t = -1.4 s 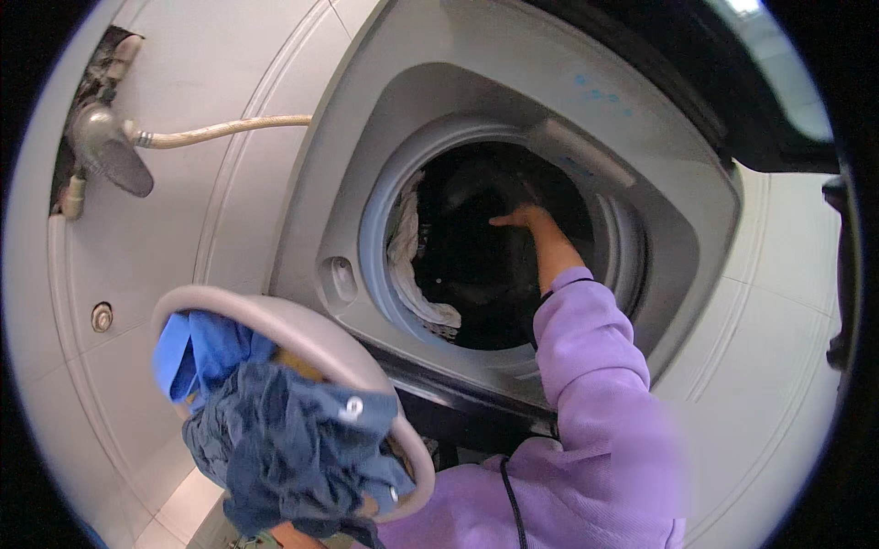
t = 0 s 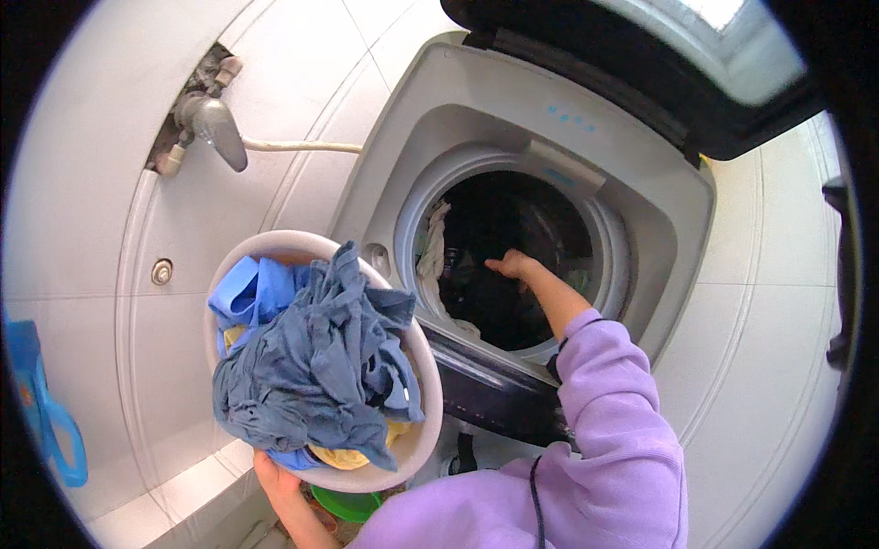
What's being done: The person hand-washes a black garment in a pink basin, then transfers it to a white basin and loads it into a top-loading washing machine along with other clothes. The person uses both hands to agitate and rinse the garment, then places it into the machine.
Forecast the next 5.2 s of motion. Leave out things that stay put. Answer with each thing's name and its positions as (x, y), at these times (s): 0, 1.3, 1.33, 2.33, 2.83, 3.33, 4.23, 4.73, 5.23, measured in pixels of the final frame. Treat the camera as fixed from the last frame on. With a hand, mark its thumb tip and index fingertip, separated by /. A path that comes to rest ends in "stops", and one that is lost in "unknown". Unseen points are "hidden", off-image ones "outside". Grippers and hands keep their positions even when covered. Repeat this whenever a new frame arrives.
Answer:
round plastic basin of clothes: (323, 361) (331, 364) (331, 360) (309, 383) (308, 377) (306, 381) (309, 385) (311, 380) (318, 374)
white garment: (433, 268) (513, 259) (520, 258) (295, 543) (310, 452) (315, 462) (253, 441) (316, 422) (341, 452)
black buttoned garment: (488, 268) (467, 267) (469, 266) (174, 389) (305, 339) (300, 340) (360, 287) (249, 392) (165, 499)
left hand: (258, 433)/(270, 416) (266, 439)/(273, 419) (268, 437)/(274, 417) (293, 435)/(272, 404) (292, 430)/(273, 402) (298, 451)/(284, 415) (293, 446)/(286, 414) (299, 435)/(276, 409) (298, 426)/(273, 407)
right hand: (478, 261)/(499, 247) (516, 269)/(514, 255) (526, 269)/(522, 254) (301, 495)/(264, 486) (296, 471)/(266, 440) (301, 474)/(276, 441) (304, 465)/(284, 442) (371, 443)/(260, 380) (253, 541)/(164, 542)

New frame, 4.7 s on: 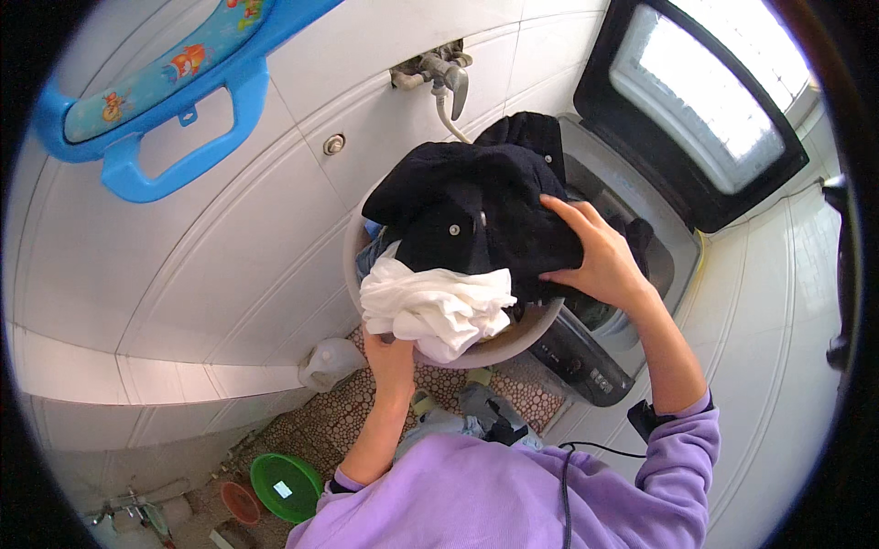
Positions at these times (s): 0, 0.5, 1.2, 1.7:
white garment: (435, 307) (433, 350) hidden hidden
black buttoned garment: (494, 209) (449, 208) (456, 238) (446, 245)
left hand: (413, 316)/(383, 297) (405, 315)/(378, 295) (393, 319)/(392, 307) (398, 342)/(379, 320)
right hand: (551, 271)/(545, 187) (510, 277)/(485, 208) (489, 340)/(465, 319) (519, 338)/(522, 266)

